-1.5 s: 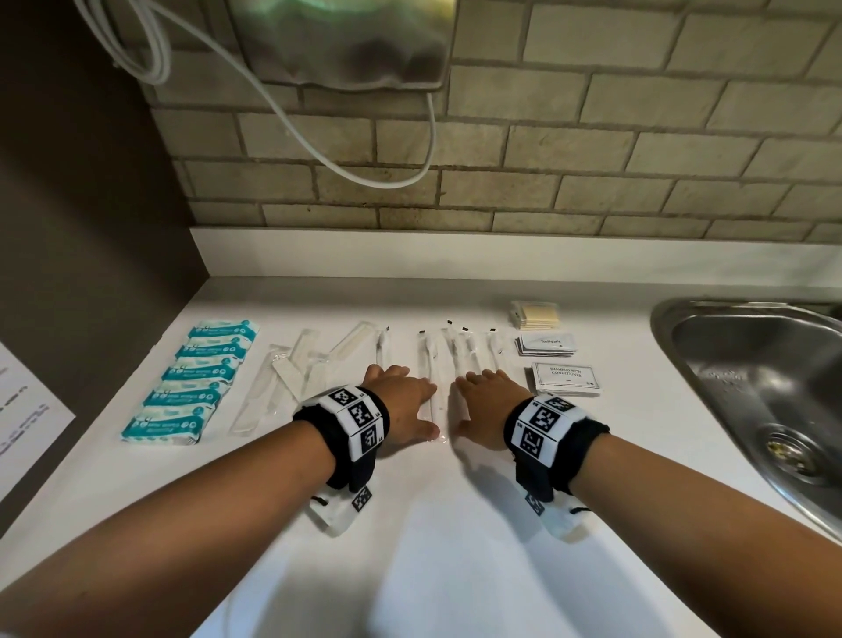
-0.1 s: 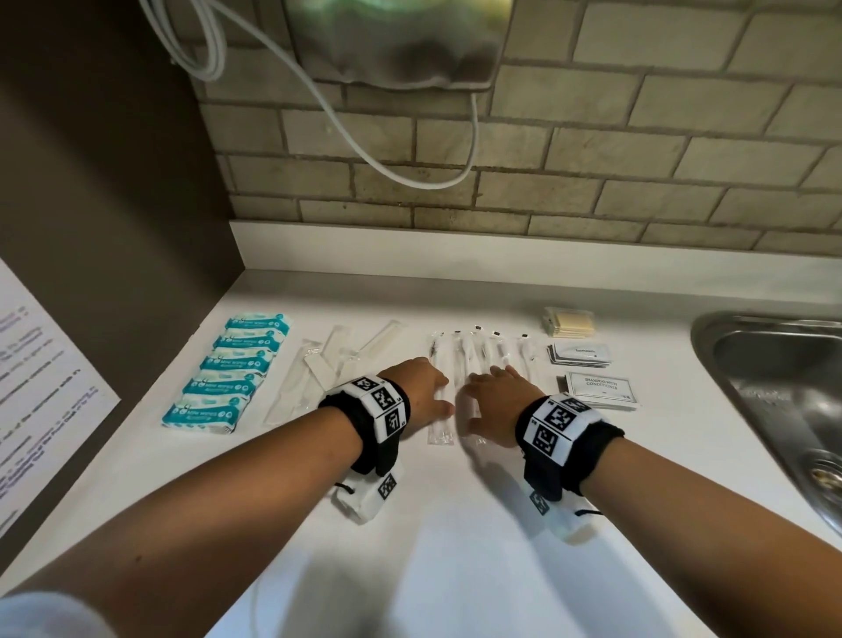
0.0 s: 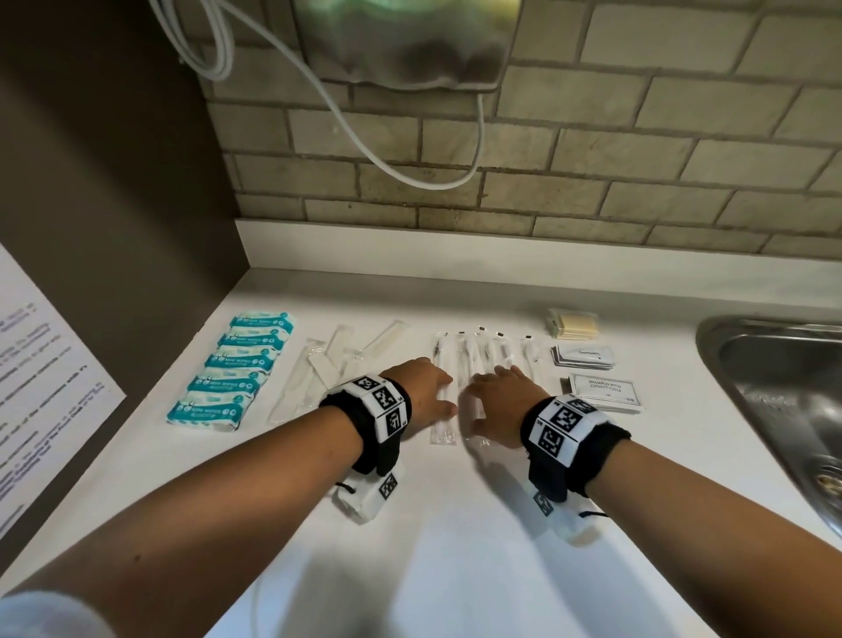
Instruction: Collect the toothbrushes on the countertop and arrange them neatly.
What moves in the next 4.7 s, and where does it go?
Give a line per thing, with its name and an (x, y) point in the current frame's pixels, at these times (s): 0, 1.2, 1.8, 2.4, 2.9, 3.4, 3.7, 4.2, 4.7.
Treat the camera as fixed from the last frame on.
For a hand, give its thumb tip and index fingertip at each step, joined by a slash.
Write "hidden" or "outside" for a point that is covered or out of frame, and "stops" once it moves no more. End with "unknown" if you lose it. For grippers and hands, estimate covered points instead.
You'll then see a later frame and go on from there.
wrapped white toothbrush: (442, 385) (439, 364) stops
wrapped cream comb: (296, 381) (297, 363) (299, 364) (303, 341) (304, 348) (305, 356) stops
wrapped cream comb: (326, 371) (326, 371) (326, 371) (326, 371) (326, 371) (353, 349) (340, 352) (337, 353) (340, 365)
wrapped cream comb: (380, 345) (380, 345) (380, 345) (380, 345) (382, 344) (411, 342) (385, 360) (377, 359) (373, 370)
wrapped cream comb: (351, 368) (363, 384) (376, 355) (404, 349) (411, 354) stops
left hand: (457, 404)/(447, 374) (305, 398)/(292, 386) (290, 374)/(290, 356) (318, 382)/(322, 380) (325, 374)/(327, 373) (345, 397)/(350, 392) (349, 409)/(350, 398) (347, 403)/(351, 397) (356, 425)/(361, 417)
right hand: (470, 423)/(467, 396) (361, 404)/(368, 412) (372, 368)/(382, 355) (380, 372)/(390, 369) (358, 380)/(378, 387) (388, 348)/(414, 345) (361, 370)/(383, 365) (369, 376)/(383, 372) (367, 418)/(375, 422)

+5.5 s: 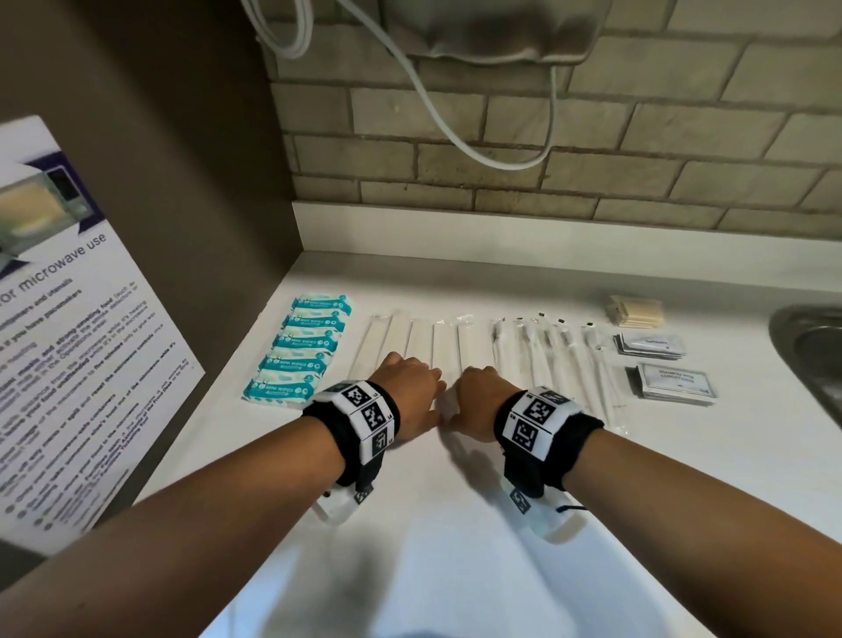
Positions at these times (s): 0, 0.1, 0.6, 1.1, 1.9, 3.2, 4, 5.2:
wrapped cream comb: (368, 350) (368, 350) (368, 350) (368, 350) (370, 341) (360, 331) (357, 318) (384, 324)
wrapped cream comb: (395, 339) (395, 339) (395, 339) (395, 339) (395, 339) (381, 342) (381, 338) (409, 316)
wrapped cream comb: (420, 346) (420, 346) (420, 346) (420, 346) (420, 346) (403, 320) (410, 339) (426, 323)
left hand: (446, 411)/(440, 393) (446, 412)/(443, 389) (413, 386)/(413, 373) (416, 388)/(410, 379) (370, 382)/(367, 358) (373, 372)/(367, 353) (396, 383)/(393, 354) (452, 386)/(446, 350)
right hand: (439, 418)/(452, 414) (438, 420)/(452, 416) (442, 383)/(435, 358) (443, 384)/(444, 373) (384, 378)/(400, 356) (387, 372)/(398, 330) (410, 382)/(413, 354) (464, 388)/(469, 367)

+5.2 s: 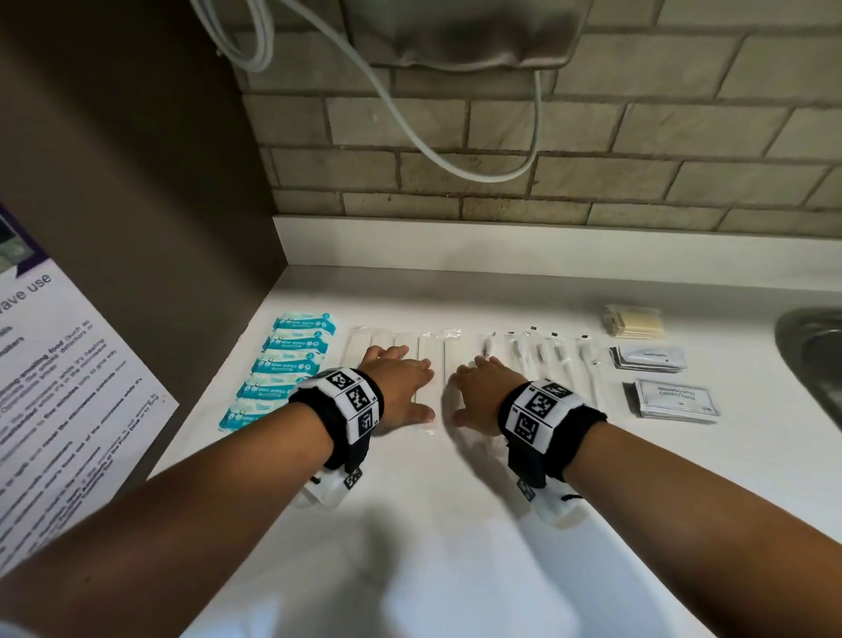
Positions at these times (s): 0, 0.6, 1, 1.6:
left hand: (438, 411)/(432, 370) (437, 410)/(432, 372) (439, 408)/(437, 365) (508, 425)/(498, 380)
right hand: (451, 412)/(457, 387) (451, 410)/(459, 387) (454, 404)/(461, 384) (535, 408)/(522, 391)

